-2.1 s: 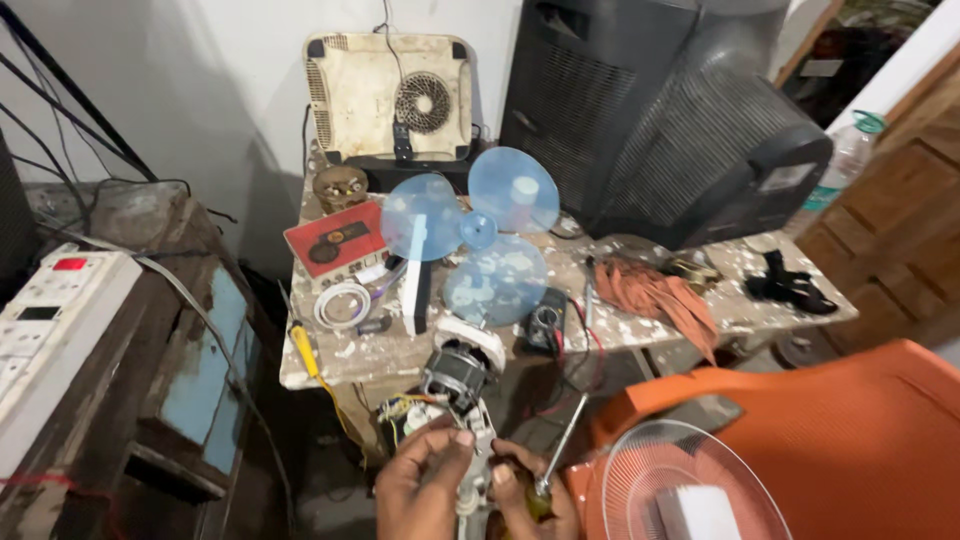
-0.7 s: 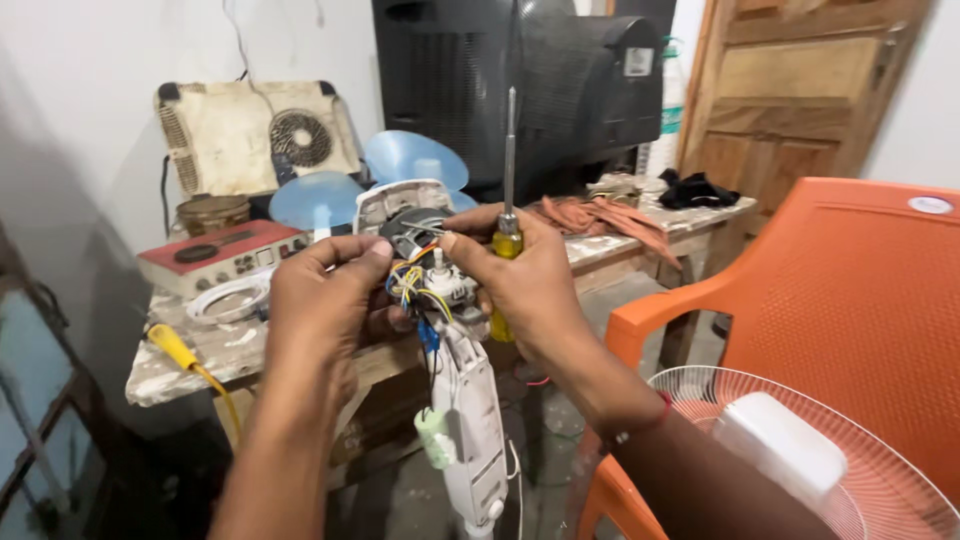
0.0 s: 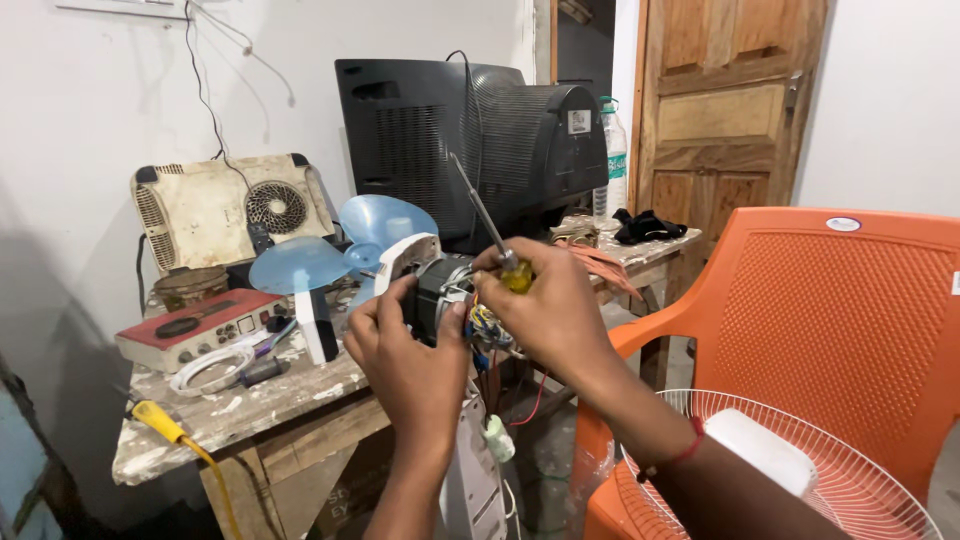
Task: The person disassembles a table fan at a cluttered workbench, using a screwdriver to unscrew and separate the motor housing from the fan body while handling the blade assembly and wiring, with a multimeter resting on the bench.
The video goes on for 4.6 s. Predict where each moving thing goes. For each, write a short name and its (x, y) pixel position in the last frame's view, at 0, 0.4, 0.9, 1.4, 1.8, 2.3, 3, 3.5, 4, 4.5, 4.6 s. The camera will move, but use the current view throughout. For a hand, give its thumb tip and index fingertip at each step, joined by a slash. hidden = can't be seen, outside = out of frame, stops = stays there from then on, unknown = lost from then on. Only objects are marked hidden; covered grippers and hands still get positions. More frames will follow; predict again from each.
table fan body with exposed motor: (454, 305) (437, 307) (429, 305) (423, 312) (421, 314) (412, 321) (409, 323) (412, 322) (416, 318) (427, 320) (428, 319)
yellow-handled screwdriver: (499, 246) (492, 252) (475, 252) (462, 246) (450, 259) (453, 275) (442, 282) (444, 284) (453, 294) (464, 290) (464, 290)
left hand: (462, 313)/(411, 284) (441, 309)/(401, 285) (430, 302)/(392, 283) (410, 293)/(387, 282) (395, 298)/(395, 286) (381, 292)/(382, 275) (373, 298)/(381, 288) (379, 300)/(382, 286) (395, 291)/(399, 281) (416, 289)/(399, 285) (412, 291)/(395, 286)
right hand: (481, 277)/(484, 266) (466, 284)/(467, 272) (451, 290)/(455, 279) (438, 298)/(446, 289) (414, 293)/(439, 297) (413, 293)/(425, 306) (404, 307)/(424, 308) (412, 304)/(431, 292) (420, 311)/(445, 284) (435, 315)/(444, 287) (438, 316)/(444, 289)

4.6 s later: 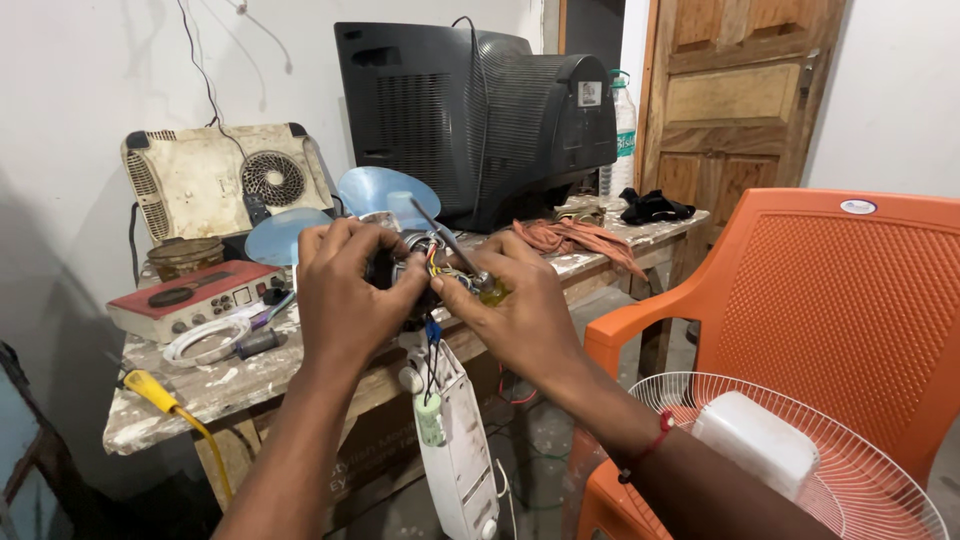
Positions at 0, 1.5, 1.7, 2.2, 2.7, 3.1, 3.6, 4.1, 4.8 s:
yellow-handled screwdriver: (466, 261) (481, 277) (489, 283) (456, 285) (455, 287) (457, 290) (451, 286) (440, 281) (471, 274)
left hand: (413, 262)/(395, 257) (386, 282)/(374, 248) (386, 281)/(372, 247) (385, 283)/(375, 245) (385, 282)/(377, 244) (385, 282)/(375, 245) (387, 283)/(375, 246) (390, 282)/(374, 245) (398, 281)/(371, 248)
right hand: (439, 287)/(446, 260) (495, 294)/(487, 244) (504, 305)/(498, 272) (471, 309)/(472, 291) (472, 315)/(472, 287) (473, 318)/(473, 289) (470, 319)/(465, 292) (487, 322)/(479, 281) (513, 312)/(519, 271)

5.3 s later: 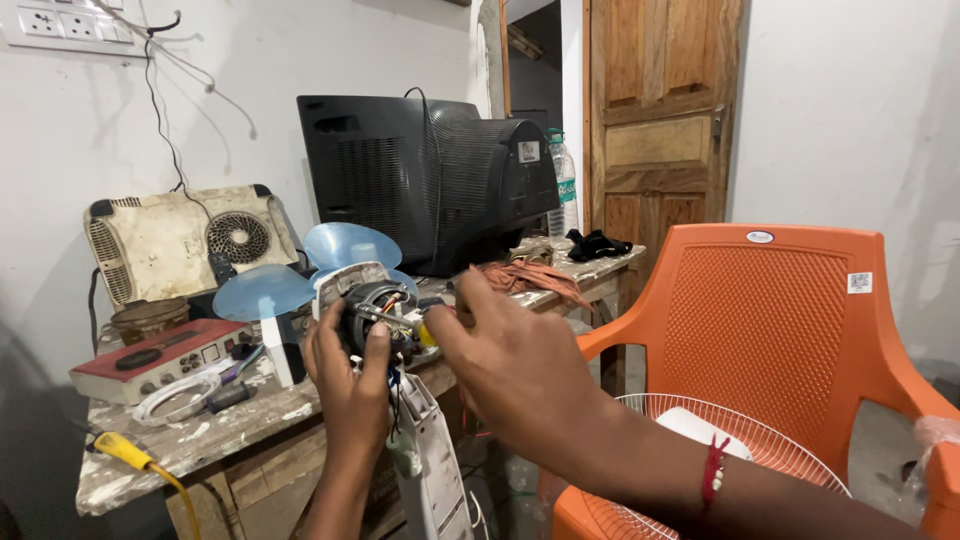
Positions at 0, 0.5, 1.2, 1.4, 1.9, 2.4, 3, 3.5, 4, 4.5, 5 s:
yellow-handled screwdriver: (420, 330) (430, 324) (440, 316) (442, 316) (442, 319) (438, 306) (442, 315) (448, 311) (443, 315) (440, 314) (451, 320)
left hand: (382, 325)/(340, 300) (382, 321)/(338, 297) (393, 315)/(325, 292) (393, 317)/(323, 296) (395, 318)/(327, 297) (396, 319)/(330, 297) stops
right hand: (469, 354)/(459, 321) (474, 348)/(463, 297) (475, 341)/(468, 288) (464, 336)/(482, 307) (462, 331)/(474, 294) (450, 313)/(465, 287) (457, 333)/(486, 308) (458, 324)/(473, 303) (466, 328)/(464, 300) (480, 329)/(465, 305) (477, 349)/(478, 314)

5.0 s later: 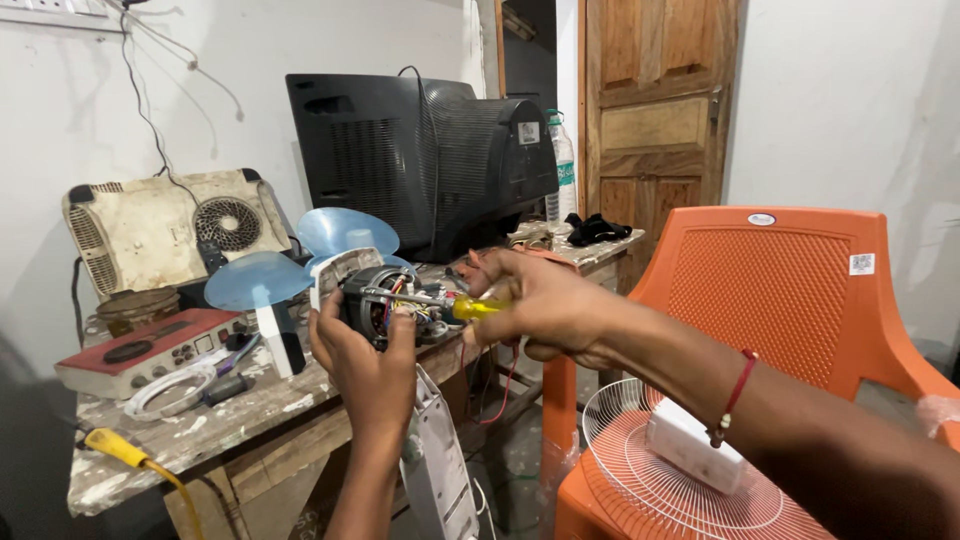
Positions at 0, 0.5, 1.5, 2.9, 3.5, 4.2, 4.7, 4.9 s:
left hand: (404, 309)/(333, 286) (402, 314)/(333, 290) (404, 318)/(342, 283) (422, 314)/(359, 285) (420, 312)/(347, 290) (422, 311)/(348, 290) (419, 311)/(343, 295) (415, 314)/(342, 300)
right hand: (481, 336)/(481, 300) (466, 311)/(467, 285) (469, 319)/(480, 293) (472, 315)/(488, 289) (465, 319)/(473, 279) (500, 317)/(469, 266) (463, 287)/(480, 273) (483, 316)/(471, 281)

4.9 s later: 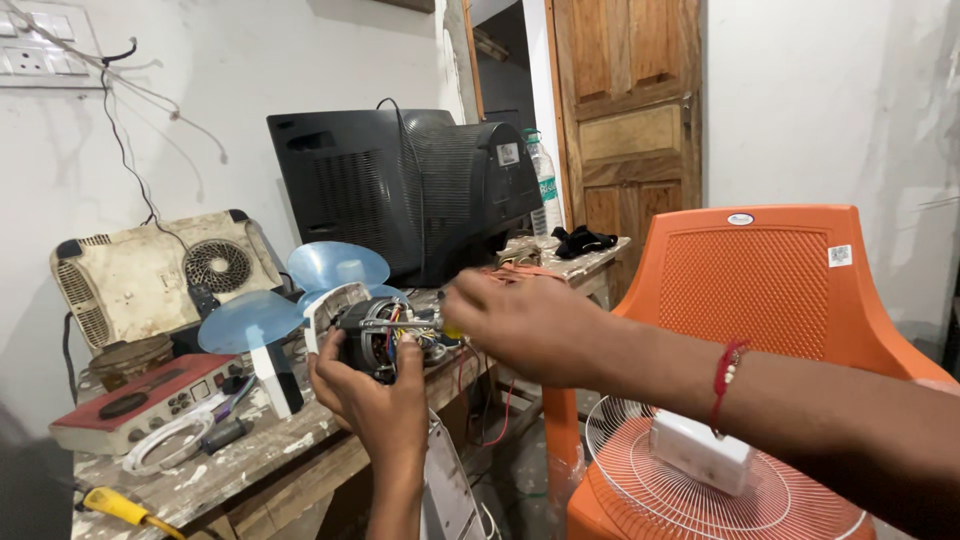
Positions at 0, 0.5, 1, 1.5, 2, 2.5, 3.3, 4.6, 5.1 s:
left hand: (410, 343)/(337, 335) (409, 347)/(338, 338) (408, 342)/(339, 336) (404, 341)/(311, 332) (411, 342)/(320, 335) (412, 346)/(322, 339) (407, 346)/(320, 337) (416, 341)/(332, 341) (417, 340)/(332, 339)
right hand: (477, 339)/(463, 306) (460, 352)/(474, 321) (452, 324)/(468, 311) (442, 324)/(460, 318) (477, 332)/(468, 315) (472, 340)/(469, 295) (479, 321)/(458, 302) (462, 324)/(466, 296) (473, 328)/(458, 292)

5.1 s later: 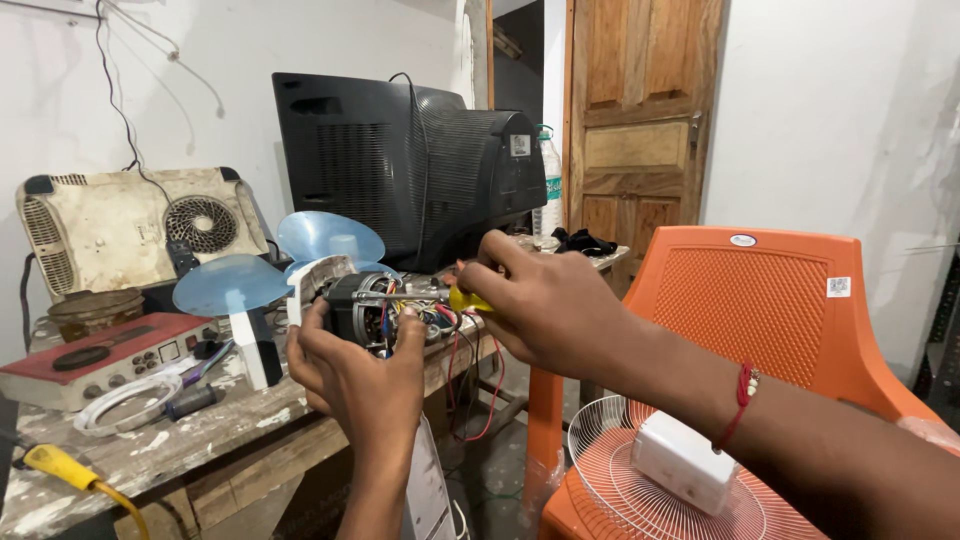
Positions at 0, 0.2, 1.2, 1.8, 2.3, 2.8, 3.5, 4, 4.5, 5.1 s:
right hand: (479, 315)/(468, 275) (458, 292)/(464, 278) (474, 313)/(467, 283) (465, 320)/(465, 288) (457, 326)/(458, 286) (462, 299)/(463, 303) (456, 314)/(472, 303) (463, 315)/(468, 290) (472, 314)/(471, 287) (474, 324)/(462, 280)

